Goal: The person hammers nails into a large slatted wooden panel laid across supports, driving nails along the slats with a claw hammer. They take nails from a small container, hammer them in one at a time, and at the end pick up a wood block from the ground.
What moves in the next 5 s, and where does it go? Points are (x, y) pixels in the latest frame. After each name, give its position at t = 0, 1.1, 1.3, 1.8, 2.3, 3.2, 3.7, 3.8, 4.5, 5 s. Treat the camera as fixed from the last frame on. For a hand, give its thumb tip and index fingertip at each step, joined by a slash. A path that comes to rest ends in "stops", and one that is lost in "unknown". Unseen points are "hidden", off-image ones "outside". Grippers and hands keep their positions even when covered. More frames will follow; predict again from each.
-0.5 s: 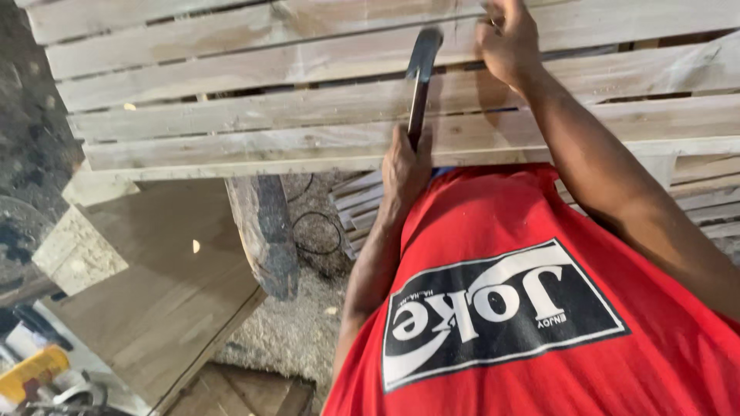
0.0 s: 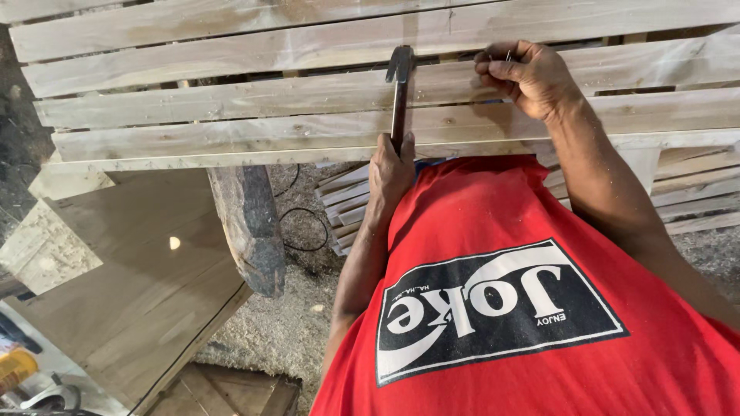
claw hammer: (400, 95) (399, 94) (397, 99) (408, 89) (442, 88) (402, 121) (450, 63) (448, 71) (401, 124) (410, 139)
small bunch of nails: (506, 59) (478, 31) (470, 32) (462, 41) (474, 58) (493, 86) (478, 104) (478, 114) (473, 52) (467, 47)
left hand: (412, 132)/(397, 142) (411, 134)/(395, 145) (408, 138)/(393, 149) (418, 136)/(403, 142) (437, 124)/(421, 126) (418, 159)/(398, 162) (471, 114)/(446, 108) (468, 121)/(446, 113) (433, 163)/(419, 170) (437, 175)/(425, 180)
right hand: (493, 65)/(489, 56) (459, 28)/(460, 22) (452, 27)/(453, 19) (442, 35)/(449, 28) (456, 34)/(458, 35) (494, 81)/(482, 65) (468, 114)/(461, 104) (468, 130)/(459, 114) (453, 62)/(455, 51) (445, 48)/(450, 40)

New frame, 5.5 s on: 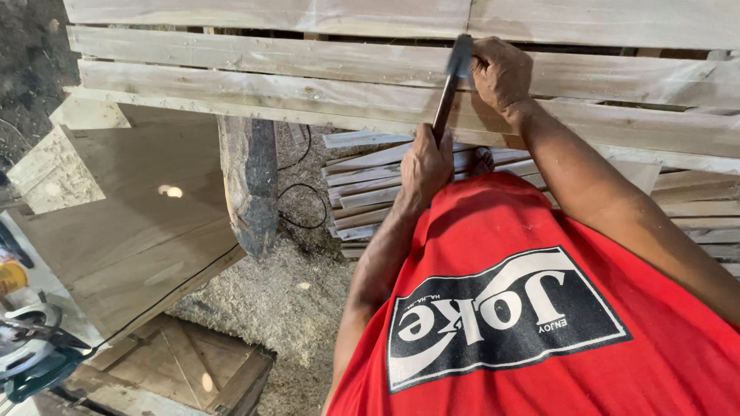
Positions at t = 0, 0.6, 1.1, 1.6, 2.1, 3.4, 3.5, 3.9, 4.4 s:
claw hammer: (447, 95) (419, 118) (413, 130) (413, 129) (411, 128) (445, 120) (436, 116) (391, 47) (387, 67)
small bunch of nails: (487, 50) (495, 54) (521, 87) (519, 74) (484, 73) (481, 82) (479, 81) hidden hidden
left hand: (451, 130)/(435, 132) (431, 150)/(416, 154) (426, 157)/(412, 161) (425, 157)/(411, 163) (425, 160)/(413, 165) (445, 156)/(430, 158) (441, 147)/(427, 150) (405, 86)/(369, 62) (570, 172)/(573, 122)
right hand: (471, 50)/(470, 46) (482, 59)/(481, 43) (515, 90)/(513, 86) (509, 69)/(516, 68) (469, 75)/(470, 68) (462, 75)/(469, 71) (454, 80)/(464, 70) (544, 114)/(580, 69) (600, 143)/(641, 117)

